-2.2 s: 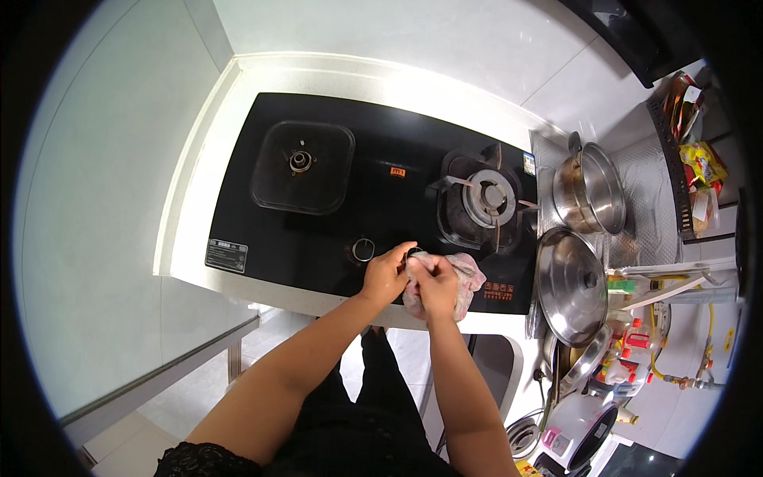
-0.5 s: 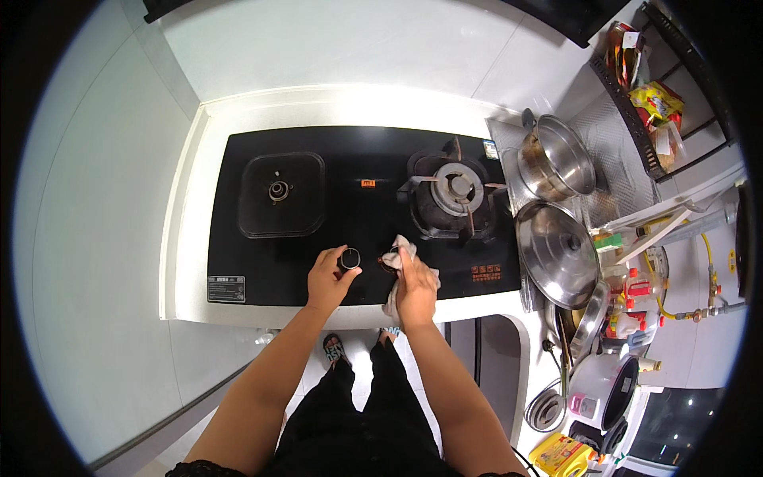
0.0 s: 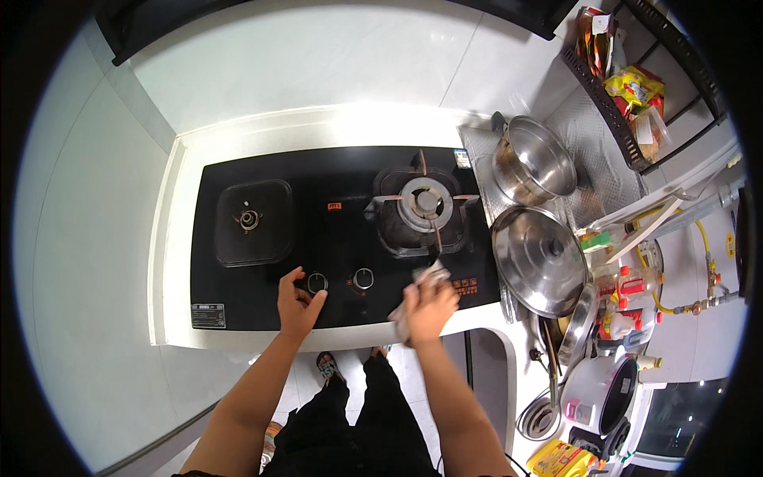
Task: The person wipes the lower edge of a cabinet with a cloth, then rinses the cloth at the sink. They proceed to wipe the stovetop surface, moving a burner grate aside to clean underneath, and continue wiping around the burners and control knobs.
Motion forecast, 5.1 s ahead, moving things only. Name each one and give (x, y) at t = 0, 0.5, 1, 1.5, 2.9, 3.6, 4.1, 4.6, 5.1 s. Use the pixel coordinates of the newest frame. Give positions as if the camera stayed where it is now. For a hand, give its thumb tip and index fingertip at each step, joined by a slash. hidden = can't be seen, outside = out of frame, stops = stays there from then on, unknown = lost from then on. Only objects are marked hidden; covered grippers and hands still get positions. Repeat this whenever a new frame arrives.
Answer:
pink and white cloth: (420, 298) (449, 297) (445, 296) (445, 295) (468, 248) (468, 249) (467, 250) (471, 250) (461, 263)
black burner grate: (423, 206) (423, 206) (423, 204) (441, 202) (237, 179) (220, 194) (209, 188) (213, 189) (213, 181)
left hand: (321, 294)/(300, 270) (363, 234)/(351, 216) (383, 208)/(375, 206) (402, 207)/(399, 204) (215, 215)/(213, 213) (196, 223)/(197, 222) (190, 207)/(191, 207) (194, 210)/(196, 209) (222, 185)/(201, 176)
right hand: (412, 293)/(425, 277) (449, 293)/(449, 280) (442, 295)/(445, 277) (440, 292)/(445, 279) (450, 269)/(458, 250) stops

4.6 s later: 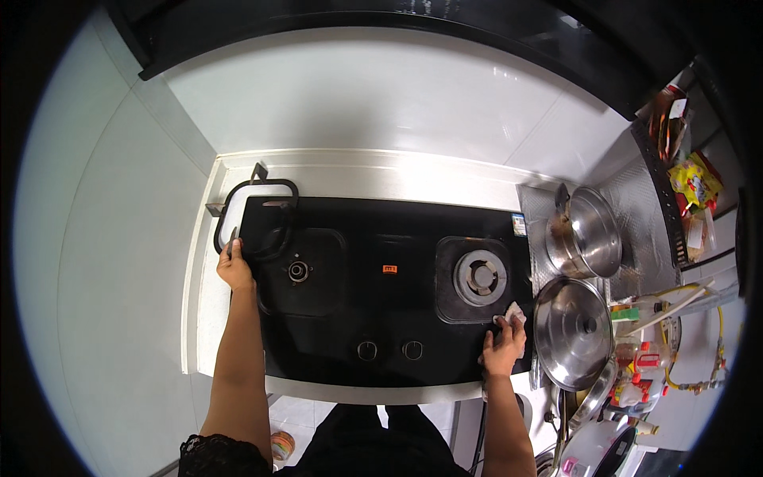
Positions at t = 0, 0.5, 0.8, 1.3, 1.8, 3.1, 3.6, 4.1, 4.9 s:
pink and white cloth: (513, 320) (501, 331) (496, 337) (499, 332) (501, 329) (431, 231) (512, 221) (417, 209) (446, 209)
round metal burner head: (480, 277) (480, 277) (480, 277) (487, 275) (381, 265) (367, 297) stops
left hand: (235, 241)/(236, 239) (272, 235)/(248, 221) (478, 312)/(478, 246) (481, 302)/(496, 241) (390, 300)/(384, 227) (414, 345)/(398, 302) (416, 337)/(405, 296) (440, 331)/(430, 299) (423, 315)/(419, 296)
right hand: (490, 335)/(500, 319) (488, 335)/(500, 319) (487, 337)/(498, 320) (473, 379)/(492, 339) (474, 375)/(491, 338) (415, 263)/(421, 234) (503, 240)/(509, 222) (414, 245)/(409, 232) (463, 235)/(461, 232)

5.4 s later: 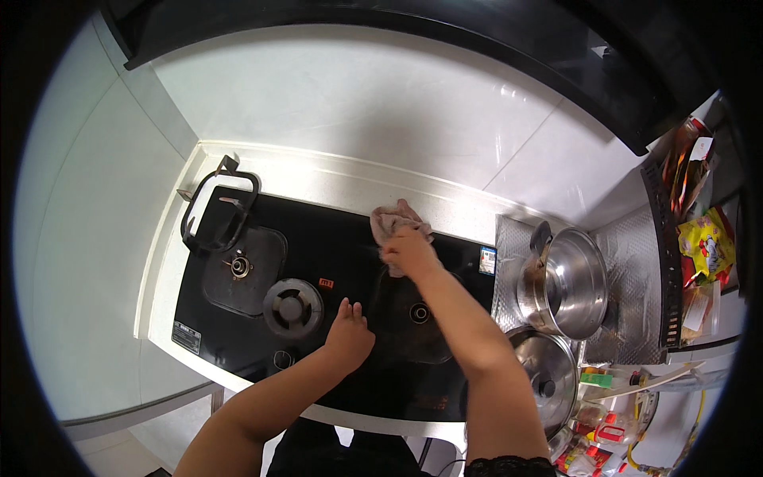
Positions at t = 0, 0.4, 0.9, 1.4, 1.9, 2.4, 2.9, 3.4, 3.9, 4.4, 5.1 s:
pink and white cloth: (398, 229) (433, 232) (410, 232) (407, 231) (423, 231) (400, 231) (363, 240) (341, 260) (404, 218) (400, 249) (454, 247)
left hand: (361, 337)/(359, 319) (361, 338)/(364, 319) (362, 340)/(364, 323) (364, 340)/(366, 324) (367, 339)/(366, 334) (373, 339)/(371, 333) (367, 337)/(364, 333) (364, 336)/(364, 321) stops
right hand: (392, 257)/(393, 254) (424, 256)/(426, 253) (395, 257)/(396, 255) (407, 257)/(409, 255) (421, 254)/(425, 248) (387, 252)/(386, 245) (356, 269)/(363, 265) (350, 283)/(343, 278) (404, 220)/(402, 220) (409, 260)/(400, 257) (423, 252)/(433, 245)

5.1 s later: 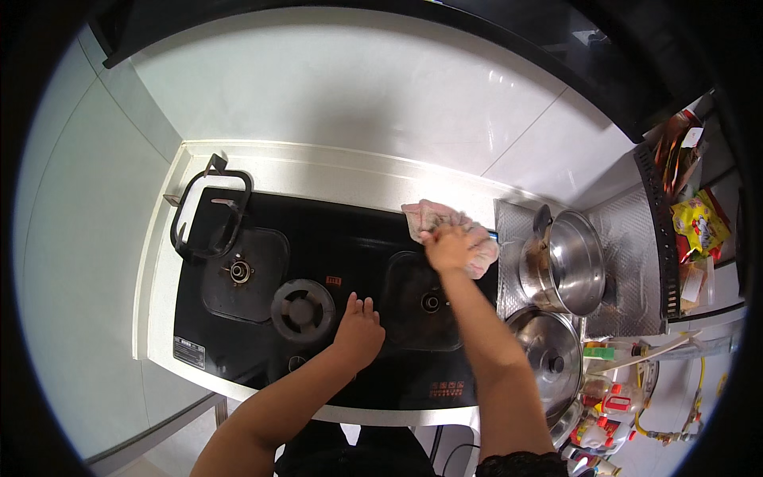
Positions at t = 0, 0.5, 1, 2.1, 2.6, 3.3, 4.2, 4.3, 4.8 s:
pink and white cloth: (451, 234) (434, 235) (391, 236) (435, 230) (430, 223) (394, 226) (465, 228) (464, 250) (455, 337)
left hand: (371, 331)/(370, 314) (367, 345)/(366, 311) (367, 337)/(364, 313) (368, 335)/(368, 314) (369, 335)/(367, 313) (367, 345)/(364, 313) (362, 348)/(359, 309) (359, 346)/(357, 308) (364, 341)/(362, 302)
right hand: (420, 241)/(430, 233) (430, 259)/(427, 251) (389, 259)/(390, 249) (418, 249)/(435, 218) (407, 246)/(426, 216) (392, 244)/(398, 216) (457, 244)/(463, 229) (458, 269)/(466, 252) (438, 355)/(447, 343)

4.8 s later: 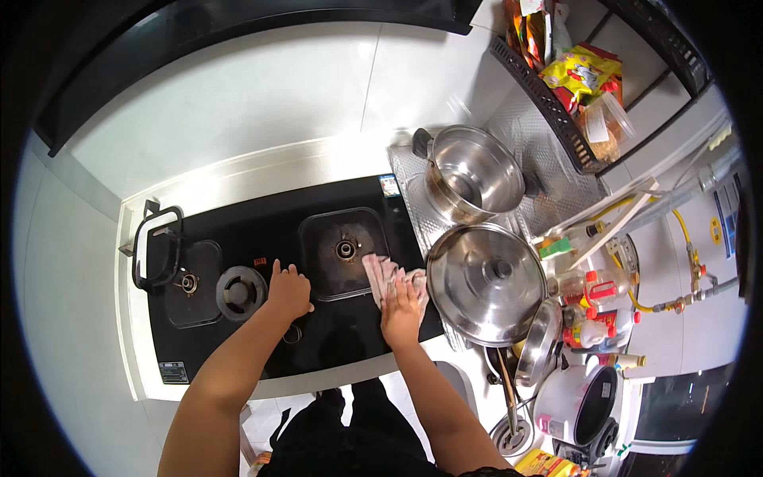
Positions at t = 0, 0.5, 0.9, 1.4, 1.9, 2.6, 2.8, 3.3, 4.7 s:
pink and white cloth: (393, 280) (400, 269) (389, 235) (381, 279) (367, 241) (377, 244) (389, 248) (380, 239) (383, 245)
right hand: (385, 302)/(389, 289) (388, 269)/(398, 253) (373, 247)/(367, 232) (378, 273)/(378, 267) (360, 236)/(356, 232) (368, 240)/(358, 239) (377, 241)/(366, 243) (374, 241)/(364, 244) (370, 242)/(369, 237)

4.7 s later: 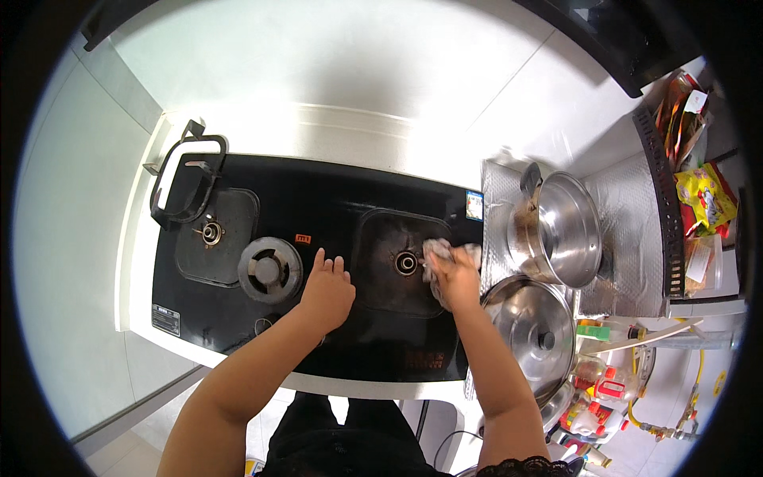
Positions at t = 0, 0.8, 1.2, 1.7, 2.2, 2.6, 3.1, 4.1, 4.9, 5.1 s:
pink and white cloth: (446, 267) (435, 231) (402, 227) (438, 226) (405, 215) (409, 218) (407, 221) (443, 244) (428, 249) (436, 245)
left hand: (343, 309)/(342, 272) (346, 308)/(345, 273) (346, 308)/(344, 273) (344, 296)/(342, 275) (342, 309)/(340, 273) (343, 290)/(342, 274) (341, 290)/(342, 274) (344, 307)/(343, 271) stops
right hand: (433, 258)/(434, 253) (427, 235)/(424, 230) (399, 238)/(400, 232) (417, 230)/(421, 227) (394, 245)/(391, 239) (393, 237)/(389, 237) (408, 240)/(403, 239) (431, 244)/(432, 237) (417, 253)/(419, 245) (424, 240)/(426, 234)

